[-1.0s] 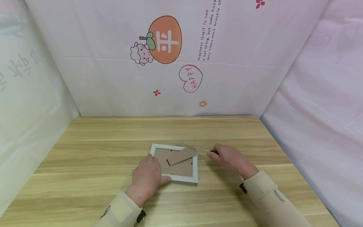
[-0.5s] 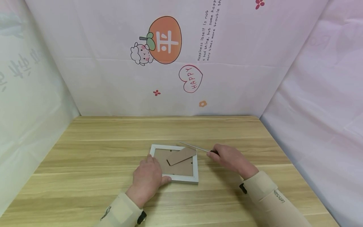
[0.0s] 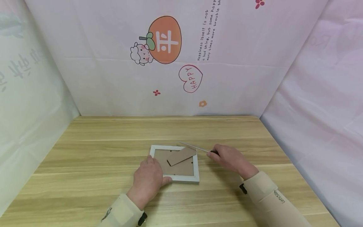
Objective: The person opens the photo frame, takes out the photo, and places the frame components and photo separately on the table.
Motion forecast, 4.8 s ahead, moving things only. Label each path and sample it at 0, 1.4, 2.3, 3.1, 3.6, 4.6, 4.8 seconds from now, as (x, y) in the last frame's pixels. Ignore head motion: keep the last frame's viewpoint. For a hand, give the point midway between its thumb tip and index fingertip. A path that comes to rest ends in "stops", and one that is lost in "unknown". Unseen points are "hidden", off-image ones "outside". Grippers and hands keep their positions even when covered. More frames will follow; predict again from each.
black-handled screwdriver: (206, 151) (206, 150) (206, 152) (203, 157) stops

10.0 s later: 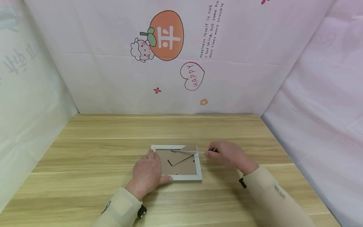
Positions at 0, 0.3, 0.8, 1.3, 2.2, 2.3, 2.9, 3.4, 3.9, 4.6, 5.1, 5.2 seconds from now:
black-handled screwdriver: (204, 152) (204, 150) (204, 152) (204, 155) (203, 152) (203, 151) (202, 145) (203, 148) (202, 151) (201, 146) (201, 142) (201, 142)
right hand: (211, 155) (212, 153) (212, 156) (212, 158) (211, 155) (211, 153) (210, 147) (210, 150) (210, 154) (208, 148) (208, 144) (208, 143)

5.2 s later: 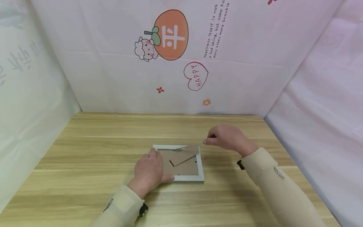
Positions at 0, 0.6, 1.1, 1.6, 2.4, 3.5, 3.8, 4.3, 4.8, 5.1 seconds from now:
black-handled screwdriver: (204, 143) (204, 140) (205, 146) (206, 150) (204, 145) (204, 140) (205, 142) (207, 145) (210, 146) (209, 147)
right hand: (211, 144) (211, 141) (213, 147) (213, 152) (210, 146) (211, 141) (211, 144) (214, 147) (217, 151) (216, 151)

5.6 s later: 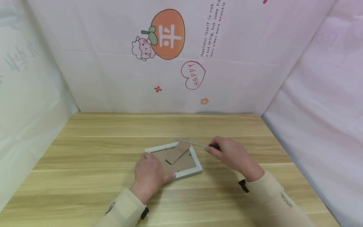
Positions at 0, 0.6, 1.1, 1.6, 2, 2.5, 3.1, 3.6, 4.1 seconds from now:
left hand: (163, 165) (162, 175) (166, 162) (167, 162) (167, 163) (165, 164) (165, 165) (166, 166) (167, 163)

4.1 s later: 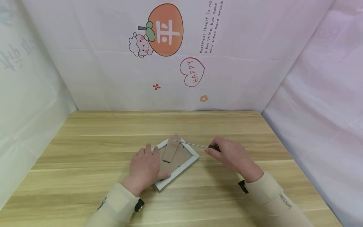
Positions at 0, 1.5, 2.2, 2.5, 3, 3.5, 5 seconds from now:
left hand: (166, 162) (165, 166) (167, 170) (168, 170) (169, 175) (170, 172) (173, 169)

